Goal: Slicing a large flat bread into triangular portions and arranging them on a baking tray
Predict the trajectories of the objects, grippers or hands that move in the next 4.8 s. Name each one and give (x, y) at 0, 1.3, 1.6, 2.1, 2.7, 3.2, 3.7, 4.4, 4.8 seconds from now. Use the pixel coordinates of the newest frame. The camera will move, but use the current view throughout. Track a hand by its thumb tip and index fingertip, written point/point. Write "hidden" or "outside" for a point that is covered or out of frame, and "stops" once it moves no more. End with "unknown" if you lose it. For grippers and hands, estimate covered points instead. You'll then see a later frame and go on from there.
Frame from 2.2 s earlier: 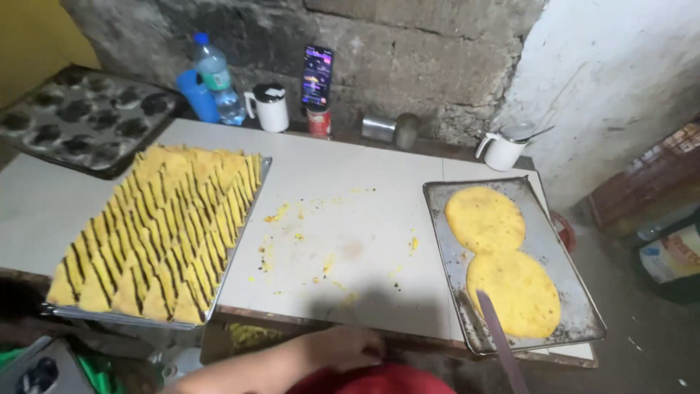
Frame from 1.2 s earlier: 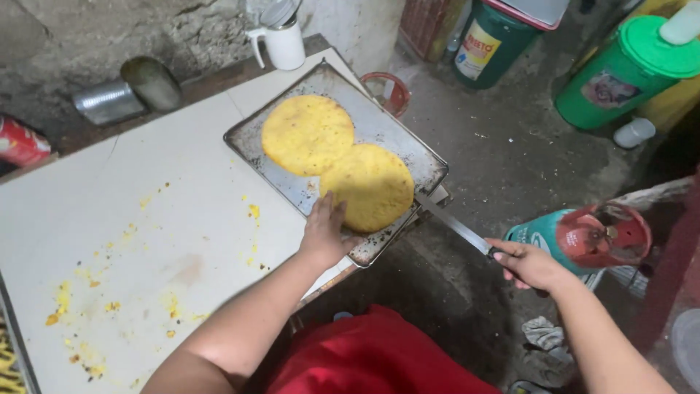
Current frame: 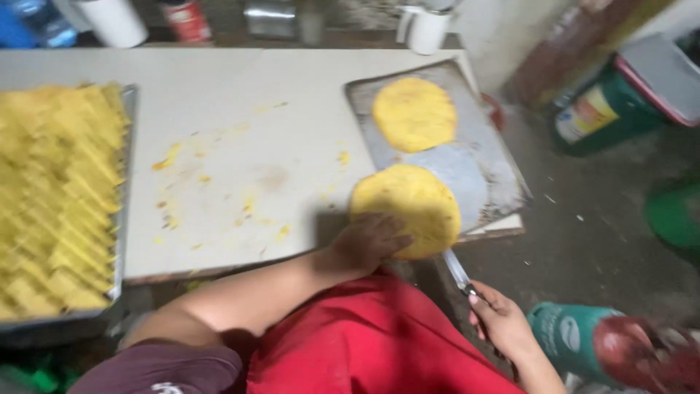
long bread knife with black handle: (457, 271) (345, 170) (307, 144) (307, 160) (301, 155) (287, 149) (262, 155) (229, 136) (239, 145)
round yellow flatbread: (406, 210) (282, 157) (272, 159) (273, 162) (267, 163) (277, 160) (290, 164) (283, 162) (285, 161)
left hand: (384, 248)/(412, 239) (258, 197)/(239, 151) (272, 201)/(240, 171) (247, 205)/(229, 191) (249, 214)/(229, 189) (253, 178)/(227, 141) (272, 161)/(246, 125) (263, 157)/(235, 123) (265, 161)/(236, 124)
right hand: (471, 296)/(462, 281) (359, 224)/(363, 193) (330, 192)/(328, 164) (322, 207)/(320, 177) (318, 205)/(317, 177) (314, 202)/(310, 172) (297, 206)/(287, 176) (253, 195)/(250, 155) (261, 203)/(256, 163)

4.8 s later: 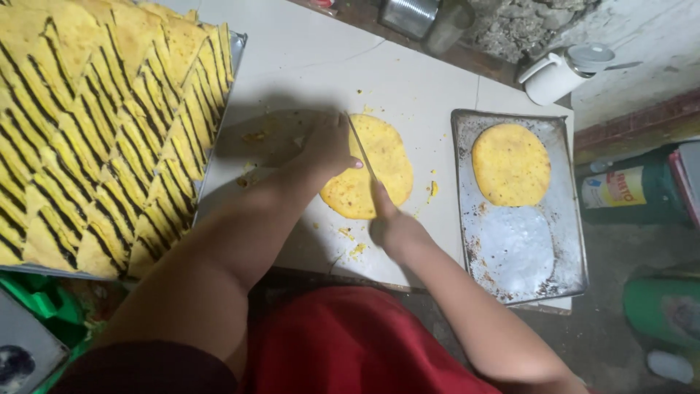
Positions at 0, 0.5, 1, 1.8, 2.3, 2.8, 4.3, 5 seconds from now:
long bread knife with black handle: (365, 162) (374, 183) (372, 187) (399, 179) (367, 178) (361, 161) hidden hidden
yellow flatbread half: hidden hidden hidden (346, 177) (344, 191) (345, 193) (332, 190) (332, 190)
triangular flatbread slice: hidden hidden hidden hidden hidden hidden outside (134, 15)
left hand: (361, 170)/(341, 119) (361, 170)/(340, 117) (361, 168)/(343, 120) (345, 191)/(328, 140) (360, 173)/(346, 135) (360, 175)/(345, 133) (192, 7)/outside (126, 29)/(142, 14)
right hand: (376, 237)/(373, 185) (399, 266)/(389, 220) (393, 271)/(388, 230) (416, 251)/(414, 208) (391, 253)/(386, 210) (381, 237)/(376, 191) unknown

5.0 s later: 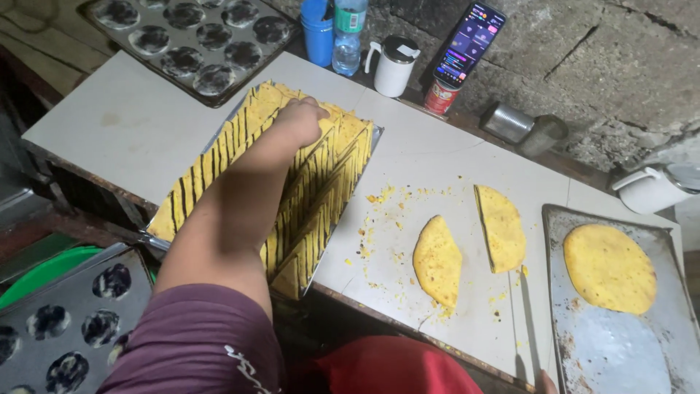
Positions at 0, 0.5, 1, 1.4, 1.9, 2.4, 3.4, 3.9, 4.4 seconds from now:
long bread knife with black handle: hidden (508, 305) (484, 287) (455, 272) (449, 248) (455, 274) (443, 271) (442, 266) (455, 307)
yellow flatbread half: (437, 262) (443, 268) (445, 260) (439, 249) (439, 253) (440, 251) (419, 243) stops
left hand: (317, 126)/(328, 118) (456, 322)/(450, 263) (423, 299)/(456, 239) (439, 261)/(433, 229) (439, 260)/(429, 232) (438, 260)/(428, 233) (424, 255)/(410, 234) (425, 252)/(411, 234) (427, 254)/(410, 225)

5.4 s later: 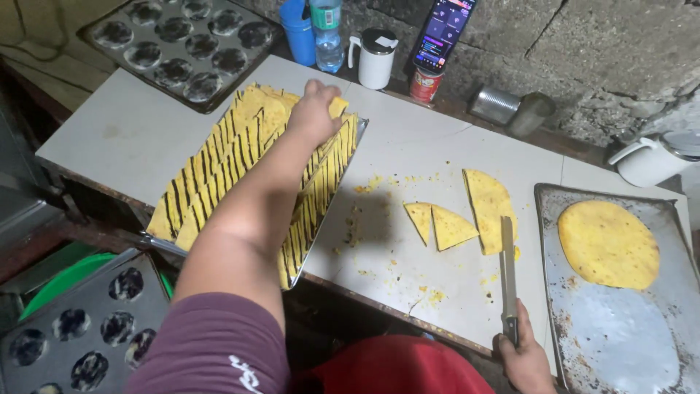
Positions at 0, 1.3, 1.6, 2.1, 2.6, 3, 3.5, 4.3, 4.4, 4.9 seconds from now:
long bread knife with black handle: (509, 279) (509, 280) (511, 277) (508, 280) (511, 279) (500, 279) (458, 260) (449, 238) (453, 250) (526, 285)
triangular flatbread slice: (336, 107) (327, 132) (327, 132) hidden hidden hidden hidden hidden hidden hidden
triangular flatbread slice: (420, 219) (423, 221) (415, 226) (330, 117) (335, 126) hidden hidden hidden hidden hidden
triangular flatbread slice: (451, 228) (451, 228) (451, 228) (451, 228) (451, 228) (456, 234) (447, 235) (445, 239) (445, 238) (428, 261)
left hand: (340, 118)/(339, 93) (436, 223)/(416, 199) (412, 243)/(409, 220) (330, 137)/(325, 101) (322, 140)/(336, 114) (449, 236)/(460, 216) (441, 244)/(437, 223) (440, 245)/(431, 227) stops
right hand: (502, 337)/(520, 300) (503, 337)/(519, 299) (503, 336)/(522, 300) (501, 336)/(520, 299) (502, 335)/(522, 299) (492, 339)/(513, 308) (480, 334)/(474, 294) (470, 306)/(460, 269) (473, 319)/(465, 278) (517, 357)/(536, 315)

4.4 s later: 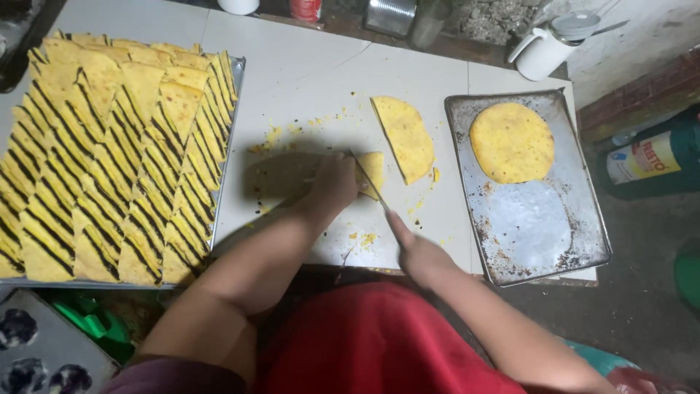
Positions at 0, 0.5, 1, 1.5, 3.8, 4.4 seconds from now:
long bread knife with black handle: (374, 189) (450, 203) (442, 208) (443, 205) (439, 201) (429, 204)
triangular flatbread slice: (366, 177) (356, 205) (219, 80) (150, 84) (155, 78) hidden
left hand: (362, 184)/(350, 167) (362, 183)/(348, 170) (230, 98)/(207, 56) (142, 99)/(145, 73) (340, 127)/(367, 113) (385, 128)/(404, 114)
right hand: (405, 254)/(391, 215) (451, 271)/(462, 228) (439, 266)/(451, 230) (435, 264)/(447, 228) (434, 260)/(441, 232) (429, 263)/(432, 227)

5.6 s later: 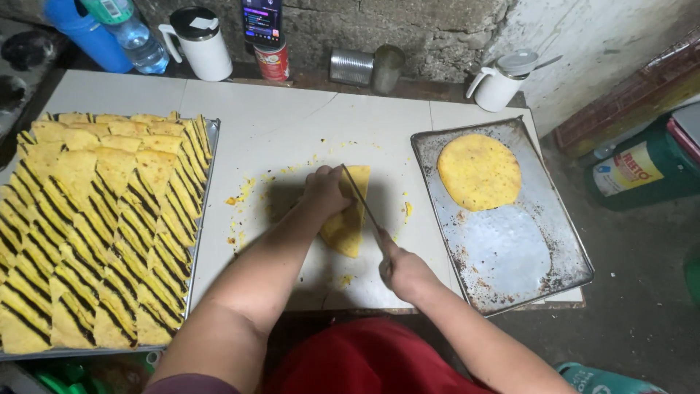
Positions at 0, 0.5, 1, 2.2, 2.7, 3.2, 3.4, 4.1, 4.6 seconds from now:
long bread knife with black handle: (365, 208) (357, 194) (353, 188) hidden hidden (412, 233) (414, 228) (365, 211) (347, 198)
yellow flatbread half: (345, 213) (345, 214) (345, 218) (336, 218) (336, 218) (342, 212) (364, 198) (339, 179) (343, 183)
triangular flatbread slice: hidden hidden hidden (32, 105) (40, 144) (12, 146) hidden hidden hidden
left hand: (352, 201)/(342, 168) (352, 201)/(338, 171) (353, 202)/(336, 173) (59, 114)/(44, 88) (53, 156)/(55, 141) (337, 259)/(320, 204) (364, 250)/(350, 194) (317, 190)/(316, 164) (335, 190)/(325, 167)
right hand: (387, 264)/(379, 232) (383, 252)/(368, 213) (380, 242)/(366, 214) unknown

